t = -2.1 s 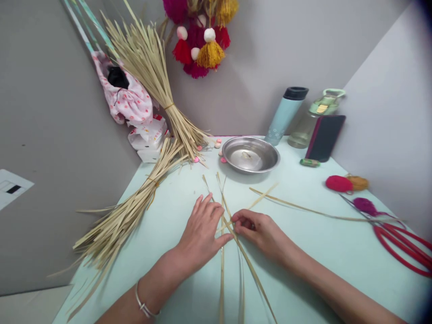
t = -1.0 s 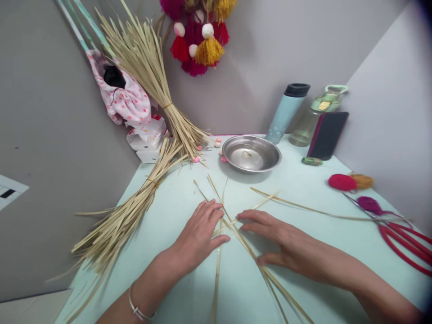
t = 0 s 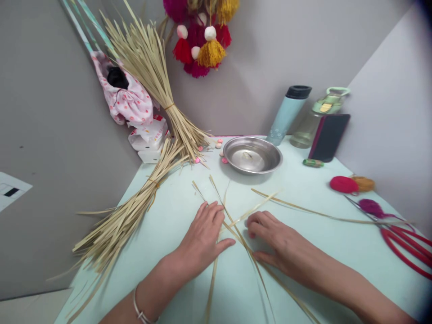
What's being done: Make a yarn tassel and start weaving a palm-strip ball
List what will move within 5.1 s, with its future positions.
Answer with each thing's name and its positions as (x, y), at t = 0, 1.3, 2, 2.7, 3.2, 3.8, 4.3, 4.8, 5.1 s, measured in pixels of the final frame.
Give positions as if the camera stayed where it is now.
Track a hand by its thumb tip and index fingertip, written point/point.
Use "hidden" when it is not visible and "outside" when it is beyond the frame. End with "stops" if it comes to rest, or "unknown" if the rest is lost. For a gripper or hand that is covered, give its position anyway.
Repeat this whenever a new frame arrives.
thin pale palm strip: (217, 249) (205, 243) (214, 247) (213, 248) (213, 249) (211, 249) stops
left hand: (231, 241)/(229, 224) (200, 244)/(227, 221) (212, 242)/(226, 226) (221, 240)/(232, 223) (221, 239)/(228, 221) (218, 239)/(217, 232) (215, 237)/(219, 222) (213, 238)/(218, 223) (213, 241)/(215, 222)
right hand: (258, 250)/(253, 244) (260, 252)/(240, 232) (261, 251)/(240, 232) (261, 252)/(240, 235) (259, 253)/(239, 235) (260, 252)/(236, 231) (261, 252)/(238, 235) stops

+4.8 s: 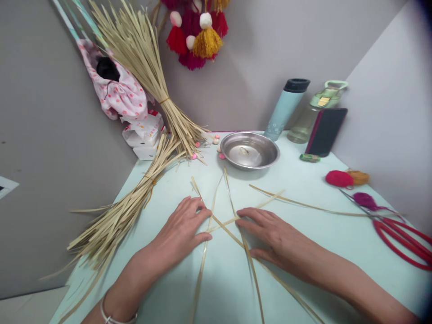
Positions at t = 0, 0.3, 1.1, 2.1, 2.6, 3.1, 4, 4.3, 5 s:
left hand: (210, 234)/(215, 219) (210, 236)/(212, 217) (213, 238)/(222, 214) (212, 237)/(220, 207) (210, 241)/(215, 205) unknown
right hand: (257, 248)/(235, 226) (255, 247)/(236, 226) (253, 248)/(237, 225) (253, 249)/(237, 229) (253, 249)/(236, 228) (251, 250)/(236, 227) (249, 254)/(235, 226) stops

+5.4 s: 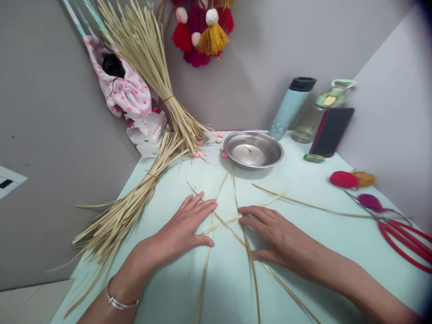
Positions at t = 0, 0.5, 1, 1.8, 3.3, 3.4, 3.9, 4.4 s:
left hand: (214, 244)/(219, 204) (213, 239)/(223, 208) (215, 234)/(224, 209) (219, 236)/(225, 213) (212, 240)/(219, 218) stops

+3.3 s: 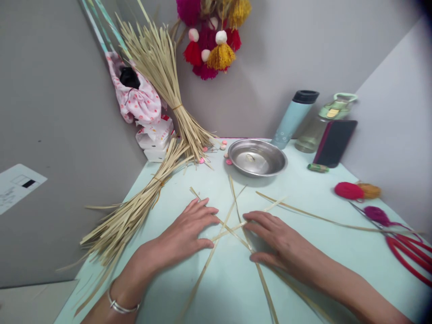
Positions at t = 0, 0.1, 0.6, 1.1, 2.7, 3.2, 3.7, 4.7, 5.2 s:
tapered tan palm strip: (324, 220) (324, 220) (324, 220) (324, 220) (324, 220) (346, 201) (308, 200) (280, 205) (268, 207)
left hand: (216, 246)/(223, 225) (217, 246)/(223, 225) (216, 247)/(222, 225) (215, 245)/(222, 225) (240, 265)/(245, 225) (255, 293)/(254, 236) (255, 291)/(252, 237) stops
right hand: (254, 256)/(242, 229) (254, 255)/(243, 230) (254, 256)/(243, 226) (253, 256)/(244, 226) (280, 216)/(274, 203) (315, 198)/(303, 195) (267, 189)/(269, 197) unknown

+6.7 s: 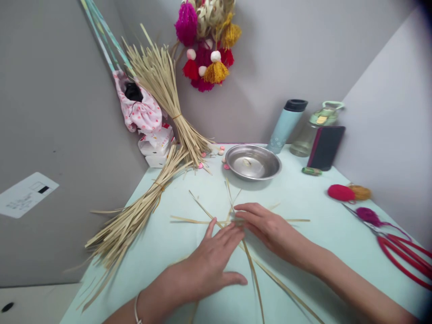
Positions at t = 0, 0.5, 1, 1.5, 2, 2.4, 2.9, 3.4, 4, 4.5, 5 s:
long pale palm strip: (250, 256) (250, 256) (250, 256) (250, 256) (250, 256) (250, 256) (245, 248) (243, 246) (245, 247) (245, 249) (244, 244)
long tan palm strip: (248, 252) (250, 252) (249, 252) (250, 252) (250, 252) (250, 252) (247, 244) (246, 243) (248, 245) (248, 247) (247, 240)
thin pale palm strip: (215, 250) (215, 250) (214, 252) (220, 254) (218, 253) (216, 254) (220, 248) (221, 248) (223, 249) (223, 250) (226, 242)
left hand: (249, 284)/(249, 235) (228, 221)/(232, 212) (232, 213)/(235, 199) (228, 210)/(232, 200) (230, 204)/(233, 205) (237, 206)/(237, 206) (209, 247)/(223, 235) (216, 247)/(226, 232) (221, 246)/(232, 227) stops
right hand: (248, 223)/(234, 216) (245, 232)/(233, 225) (244, 232)/(234, 227) (244, 233)/(233, 226) (244, 232)/(234, 227) (244, 232)/(230, 225) (265, 254)/(250, 234) (265, 260)/(243, 236) (262, 259)/(242, 235) (260, 256)/(242, 232) (262, 255)/(244, 236)

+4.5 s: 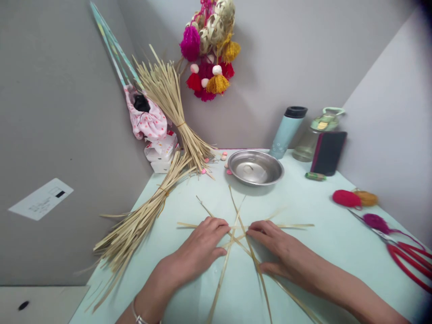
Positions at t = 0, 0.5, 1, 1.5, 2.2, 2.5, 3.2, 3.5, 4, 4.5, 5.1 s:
thin pale palm strip: (227, 256) (230, 247) (230, 250) (229, 251) (229, 254) stops
left hand: (226, 251)/(237, 230) (227, 251)/(238, 232) (227, 250)/(237, 232) (226, 251)/(236, 231) (215, 248)/(220, 231) (225, 256)/(229, 234) (225, 251)/(229, 233) (225, 248)/(230, 234) (228, 249)/(234, 235) (227, 248)/(234, 233) (228, 249)/(234, 231)
right hand: (264, 262)/(245, 237) (266, 260)/(247, 241) (266, 262)/(249, 242) (266, 262)/(246, 238) (274, 256)/(269, 230) (269, 258)/(265, 232) (260, 277)/(255, 230) (267, 261)/(255, 231) (264, 267)/(253, 235) (264, 265)/(255, 232) (260, 267)/(257, 237)

